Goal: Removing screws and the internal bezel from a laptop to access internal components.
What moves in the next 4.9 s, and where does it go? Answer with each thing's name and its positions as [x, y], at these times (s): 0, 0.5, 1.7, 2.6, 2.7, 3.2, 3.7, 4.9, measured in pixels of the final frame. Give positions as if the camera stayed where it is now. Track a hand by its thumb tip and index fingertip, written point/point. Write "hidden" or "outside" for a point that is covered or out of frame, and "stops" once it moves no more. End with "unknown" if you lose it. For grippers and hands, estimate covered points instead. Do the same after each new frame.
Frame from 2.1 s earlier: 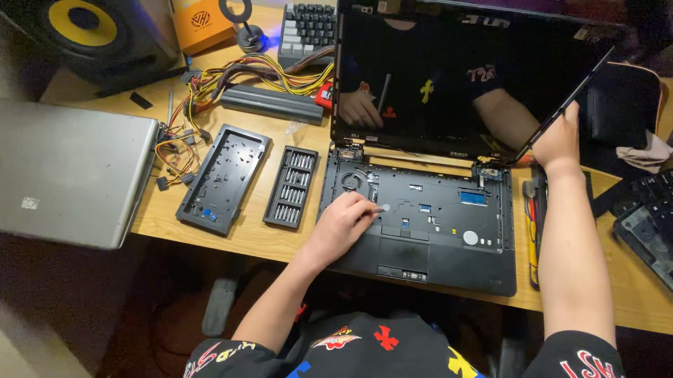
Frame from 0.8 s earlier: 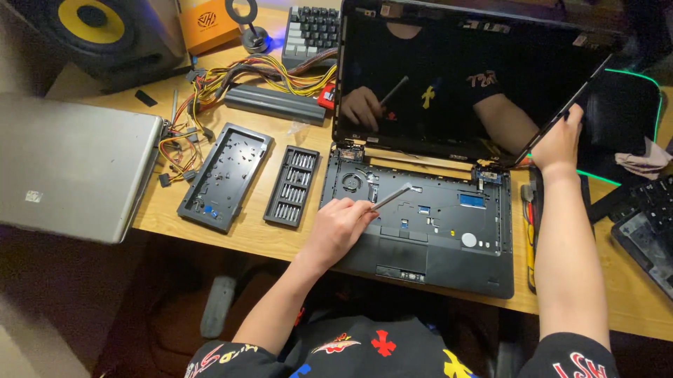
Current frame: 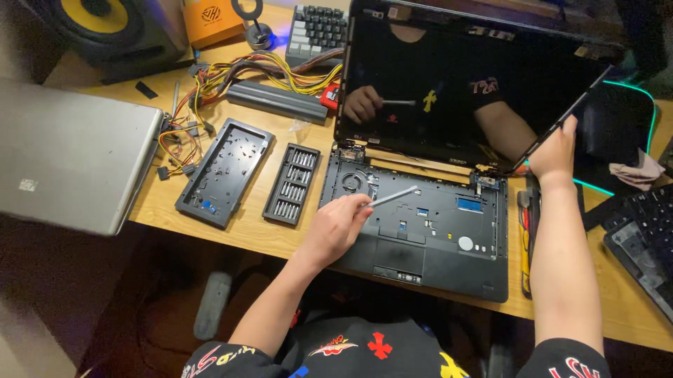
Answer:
silver precision screwdriver: [389, 198] [394, 217] [396, 216] [385, 210] [381, 211] [370, 208] stops
left hand: [370, 211]/[367, 204] [373, 218]/[363, 221] [366, 253]/[359, 222] [350, 265]/[354, 234] [352, 265]/[355, 233] [358, 258]/[369, 223] stops
right hand: [538, 136]/[547, 120] [531, 134]/[541, 117] [408, 226]/[403, 214] [395, 211]/[397, 203] [387, 212]/[389, 203] [373, 207]/[369, 192] [374, 208]/[376, 198] [377, 211]/[385, 196]

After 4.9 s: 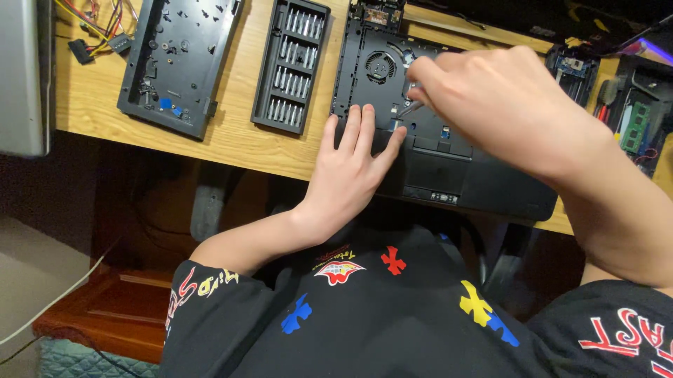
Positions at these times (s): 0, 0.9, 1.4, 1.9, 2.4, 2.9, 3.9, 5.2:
silver precision screwdriver: [412, 107] [408, 108] [404, 106] [407, 108] [476, 95] [495, 167] [490, 146] [488, 140]
left hand: [372, 160]/[399, 125] [373, 160]/[397, 123] [380, 161]/[394, 122] [377, 158]/[392, 119] [381, 125]/[390, 100] [382, 116]/[386, 112] [395, 95]/[383, 82] [381, 85]/[387, 81]
right hand: [417, 110]/[433, 85] [416, 109]/[435, 97] [416, 110]/[427, 96] [419, 107]/[436, 91] [492, 109]/[491, 87] [514, 175]/[508, 162] [502, 157]/[497, 143] [499, 154]/[491, 141]

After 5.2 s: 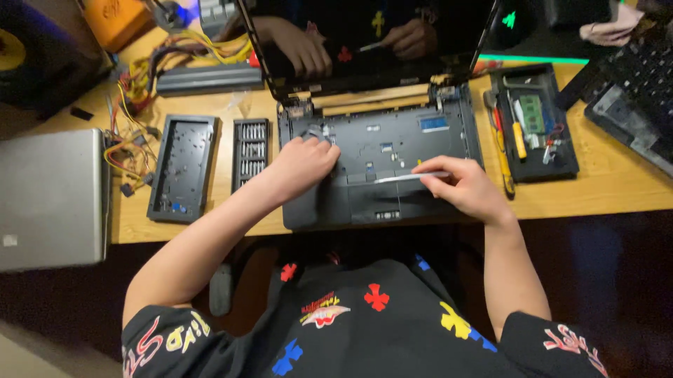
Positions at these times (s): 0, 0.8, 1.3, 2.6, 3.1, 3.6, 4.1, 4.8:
silver precision screwdriver: [412, 176] [411, 182] [413, 182] [440, 187] [399, 165] [400, 151] [396, 157] [286, 124]
left hand: [322, 165]/[324, 161] [327, 175]/[325, 170] [326, 165]/[321, 162] [382, 244]/[391, 239] [245, 194]/[245, 187] [157, 143]/[161, 139] unknown
right hand: [424, 184]/[416, 176] [424, 187]/[417, 180] [425, 186]/[417, 179] [399, 238]/[403, 225] [396, 218]/[396, 208] [398, 186]/[403, 192] [407, 169]/[403, 160] [294, 120]/[293, 113]

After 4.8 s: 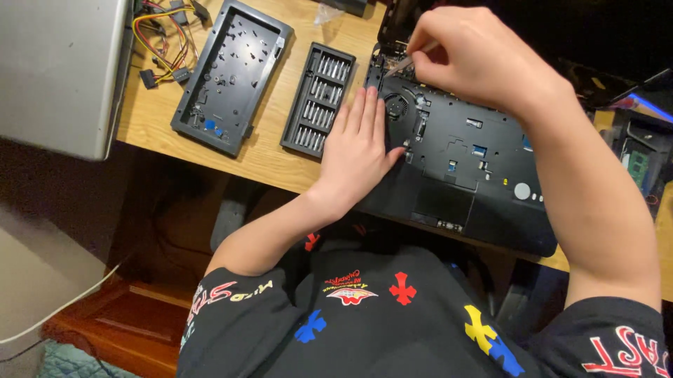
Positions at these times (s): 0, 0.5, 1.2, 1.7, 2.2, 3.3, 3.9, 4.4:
silver precision screwdriver: [405, 62] [395, 64] [392, 64] [385, 71] [389, 69] hidden [387, 50] hidden
left hand: [399, 155]/[377, 102] [401, 154]/[381, 104] [401, 151]/[381, 104] [399, 150]/[381, 103] [400, 149]/[380, 103] [400, 148]/[380, 102] [361, 92]/[359, 88] [392, 134]/[373, 98]
right hand: [420, 62]/[421, 51] [407, 55]/[412, 47] [394, 55]/[417, 47] [386, 60]/[407, 46] [384, 60]/[411, 35] [377, 54]/[401, 47] [392, 47]/[382, 35] [378, 50]/[396, 31]

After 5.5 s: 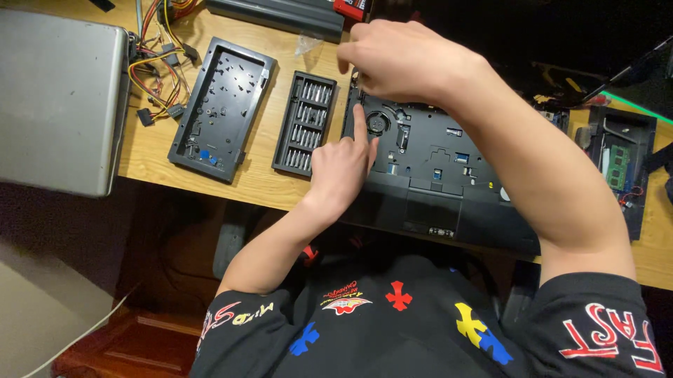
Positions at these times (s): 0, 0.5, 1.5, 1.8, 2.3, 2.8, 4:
left hand: [375, 140]/[355, 104] [376, 140]/[356, 104] [374, 138]/[356, 104] [374, 139]/[356, 104] [374, 139]/[356, 103] [362, 141]/[355, 102] [438, 136]/[447, 132]
right hand: [363, 77]/[354, 66] [355, 75]/[370, 63] [362, 70]/[363, 63] [364, 66]/[367, 60] [358, 72]/[375, 68] [365, 84]/[367, 67] [518, 141]/[509, 125]

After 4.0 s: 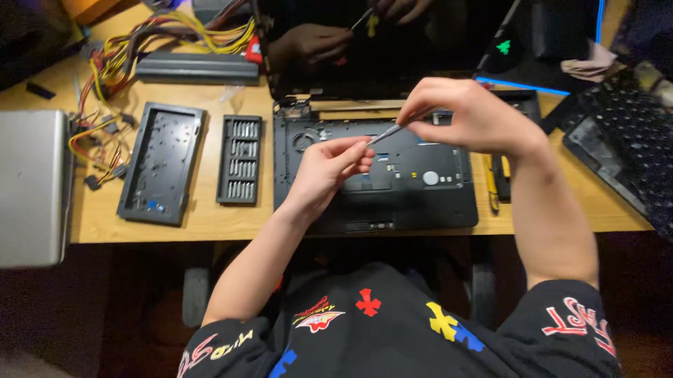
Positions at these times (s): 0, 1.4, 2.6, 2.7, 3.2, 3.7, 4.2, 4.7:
silver precision screwdriver: [387, 133] [423, 176] hidden hidden hidden hidden hidden hidden
left hand: [360, 145]/[371, 141] [159, 134]/[155, 125] [325, 244]/[305, 205] stops
right hand: [414, 132]/[403, 122] [433, 177]/[431, 172] [281, 172]/[291, 164] [277, 170]/[290, 162] [277, 177]/[285, 169] [277, 174]/[287, 164] [276, 171]/[281, 151] [279, 165]/[272, 157]

